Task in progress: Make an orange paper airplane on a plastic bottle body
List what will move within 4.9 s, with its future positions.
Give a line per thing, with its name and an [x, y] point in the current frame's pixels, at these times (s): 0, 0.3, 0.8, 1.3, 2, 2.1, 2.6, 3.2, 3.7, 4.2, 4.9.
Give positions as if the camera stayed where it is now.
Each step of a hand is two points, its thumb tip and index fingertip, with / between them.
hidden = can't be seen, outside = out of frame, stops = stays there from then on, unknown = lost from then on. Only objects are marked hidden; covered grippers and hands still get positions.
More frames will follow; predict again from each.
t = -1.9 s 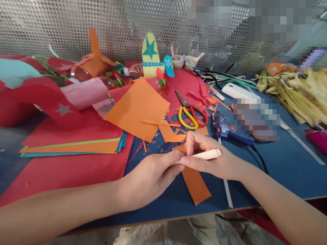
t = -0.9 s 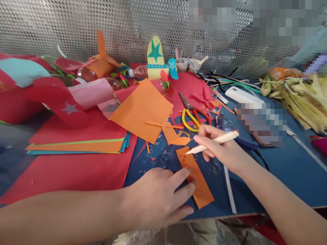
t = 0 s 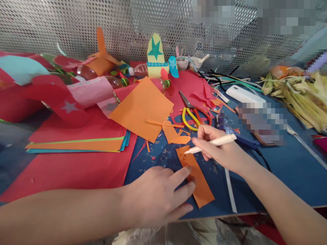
orange paper strip: [196, 177] [196, 177] [190, 177] [189, 175] [199, 181] [200, 182] stops
white marker pen: [211, 144] [211, 144] [217, 140] [227, 136] [217, 143] [220, 142] [212, 149] [209, 153] [209, 155] [209, 152] [214, 146]
left hand: [191, 204]/[192, 186] [191, 204]/[192, 186] [189, 206]/[184, 180] [196, 219]/[189, 182] [200, 233]/[197, 186] [201, 235]/[197, 184] [201, 233]/[197, 189] [199, 227]/[200, 189] [199, 228]/[200, 188] [198, 228]/[200, 188] [198, 225]/[199, 188]
right hand: [191, 139]/[204, 146] [192, 138]/[204, 145] [197, 132]/[209, 141] [209, 125]/[216, 140] [201, 139]/[208, 145] [203, 136]/[210, 145] [194, 145]/[201, 151] [191, 151]/[197, 156] [191, 153]/[197, 158] [190, 150]/[197, 154] [197, 146]/[205, 150]

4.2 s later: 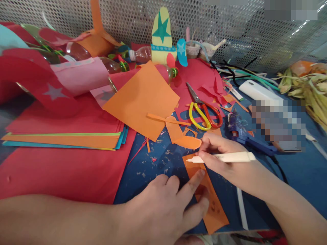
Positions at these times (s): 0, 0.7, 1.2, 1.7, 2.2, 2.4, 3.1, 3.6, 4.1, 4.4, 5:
white marker pen: [221, 159] [228, 151] [232, 153] [239, 149] [224, 158] [222, 159] [220, 161] [238, 151] [232, 150] [230, 151] [266, 138]
left hand: outside/[206, 197] [203, 242]/[205, 196] outside/[205, 198] [203, 244]/[205, 198] outside/[205, 198] [202, 242]/[205, 197] [204, 243]/[205, 196] [203, 243]/[216, 202] [202, 238]/[205, 196] [203, 241]/[206, 196] [200, 238]/[212, 193]
right hand: [198, 153]/[206, 158] [207, 149]/[216, 155] [212, 151]/[219, 156] [217, 145]/[225, 153] [201, 153]/[212, 161] [198, 155]/[209, 162] [197, 159]/[207, 164] [212, 143]/[229, 156] [210, 145]/[227, 156] [209, 146]/[224, 156] [247, 117]/[259, 142]

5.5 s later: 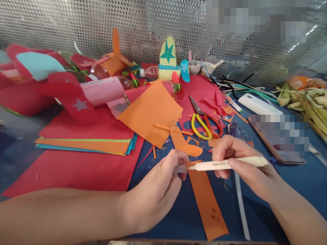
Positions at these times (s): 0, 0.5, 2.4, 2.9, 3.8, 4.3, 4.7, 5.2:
orange paper strip: [207, 201] [207, 201] [206, 202] [207, 200] [194, 198] [190, 197] [184, 191] [191, 184]
white marker pen: [227, 165] [209, 175] [277, 113] stops
scissors with yellow and red handles: [204, 120] [204, 120] [204, 120] [204, 120] [204, 120] [204, 120] [200, 120] [231, 114]
left hand: [173, 173]/[188, 170] [176, 180]/[188, 174] [199, 203]/[201, 195] [198, 197]/[194, 185] [188, 186]/[194, 169] [189, 183]/[196, 179] [187, 184]/[188, 158] [198, 171]/[198, 154]
right hand: [225, 156]/[220, 164] [205, 176]/[206, 176] unknown

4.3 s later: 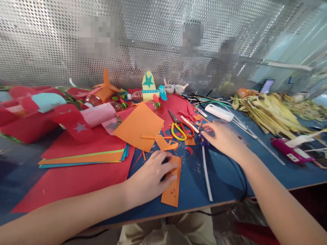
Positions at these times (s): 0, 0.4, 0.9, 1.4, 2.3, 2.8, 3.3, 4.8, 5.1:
orange paper strip: [172, 181] [169, 180] [167, 166] [164, 123] [166, 126] [166, 126] [169, 129] [172, 130] [169, 128]
scissors with yellow and red handles: [179, 127] [178, 128] [190, 120] [188, 138] stops
left hand: [172, 173]/[177, 170] [171, 176]/[171, 157] [172, 158]/[173, 149] [174, 108]/[169, 110] [177, 114]/[170, 112] [177, 114]/[170, 112] [178, 114]/[173, 112] [178, 115]/[176, 114] [175, 111]/[175, 114]
right hand: [202, 134]/[201, 130] [178, 130]/[181, 130] [179, 124]/[182, 125] [184, 144]/[177, 145] [184, 149]/[173, 139] [183, 148]/[172, 140] [189, 143]/[183, 150] [188, 145]/[178, 154] [187, 142]/[182, 152]

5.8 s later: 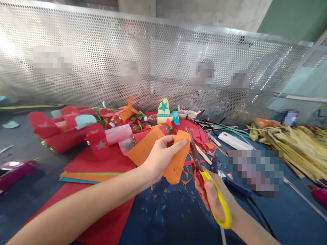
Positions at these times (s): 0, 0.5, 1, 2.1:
orange paper strip: [177, 157] [174, 153] [171, 147] [166, 143]
left hand: [189, 141]/[186, 145] [187, 139]/[184, 142] [185, 139]/[183, 143] [180, 137]/[174, 146]
right hand: [202, 177]/[197, 186] [202, 175]/[203, 185] [202, 173]/[204, 183] [201, 178]/[204, 187]

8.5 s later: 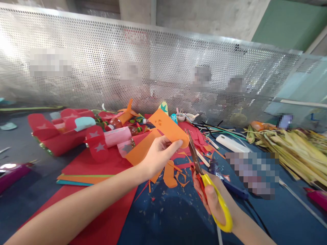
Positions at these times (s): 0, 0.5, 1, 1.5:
left hand: [184, 141]/[181, 152] [181, 140]/[180, 147] [180, 140]/[180, 145] [179, 138]/[178, 146]

